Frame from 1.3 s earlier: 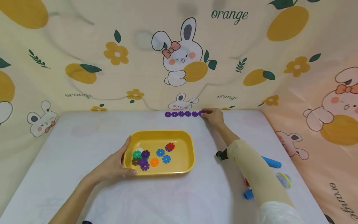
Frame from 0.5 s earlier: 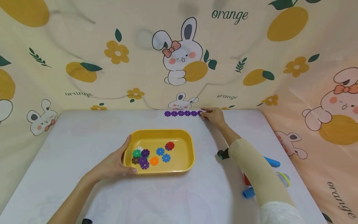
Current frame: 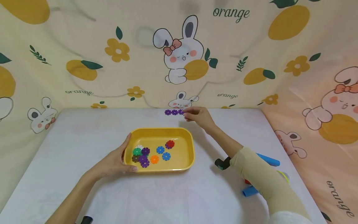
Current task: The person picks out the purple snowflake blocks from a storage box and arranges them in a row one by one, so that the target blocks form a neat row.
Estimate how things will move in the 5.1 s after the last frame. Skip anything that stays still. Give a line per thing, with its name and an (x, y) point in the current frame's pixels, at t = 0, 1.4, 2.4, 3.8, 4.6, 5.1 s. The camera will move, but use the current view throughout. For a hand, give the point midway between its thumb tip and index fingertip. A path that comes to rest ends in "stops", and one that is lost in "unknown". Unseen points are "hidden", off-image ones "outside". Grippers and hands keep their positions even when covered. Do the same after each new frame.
purple snowflake block: (145, 151) (145, 151) (157, 130) (208, 109) stops
right hand: (187, 113) (147, 152) (160, 130) (211, 109) (208, 110) (189, 112)

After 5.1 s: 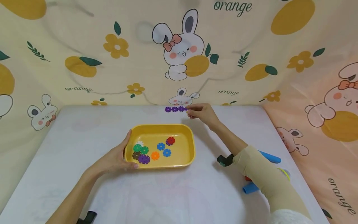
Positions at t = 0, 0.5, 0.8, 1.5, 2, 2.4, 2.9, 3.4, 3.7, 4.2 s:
purple snowflake block: (143, 159) (143, 159) (143, 159) (141, 159) (142, 153) (153, 135) (181, 117) (203, 107) (211, 106) (214, 108)
right hand: (190, 110) (162, 135) (153, 144) (144, 159) (144, 153) (155, 135) (183, 117) (206, 107) (214, 106) (218, 107)

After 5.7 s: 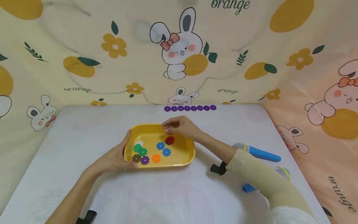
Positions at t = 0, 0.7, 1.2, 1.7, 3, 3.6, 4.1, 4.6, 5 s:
purple snowflake block: (145, 161) (145, 160) (145, 160) (153, 145) (212, 103) (220, 105) stops
right hand: (167, 129) (149, 159) (147, 161) (154, 145) (215, 102) (224, 104) (223, 107) (217, 102) (193, 108)

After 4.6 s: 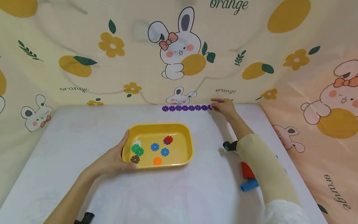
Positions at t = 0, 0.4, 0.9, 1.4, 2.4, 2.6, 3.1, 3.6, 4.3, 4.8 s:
purple snowflake block: (167, 141) (167, 141) (167, 141) (165, 142) (162, 143) (165, 138) (185, 120) (211, 104) (225, 103) (224, 107)
red snowflake block: (168, 139) (168, 139) (168, 139) (165, 141) (155, 146) stops
right hand: (215, 102) (192, 108) (170, 133) (167, 142) (164, 144) (166, 139) (187, 120) (213, 104) (227, 103) (227, 107)

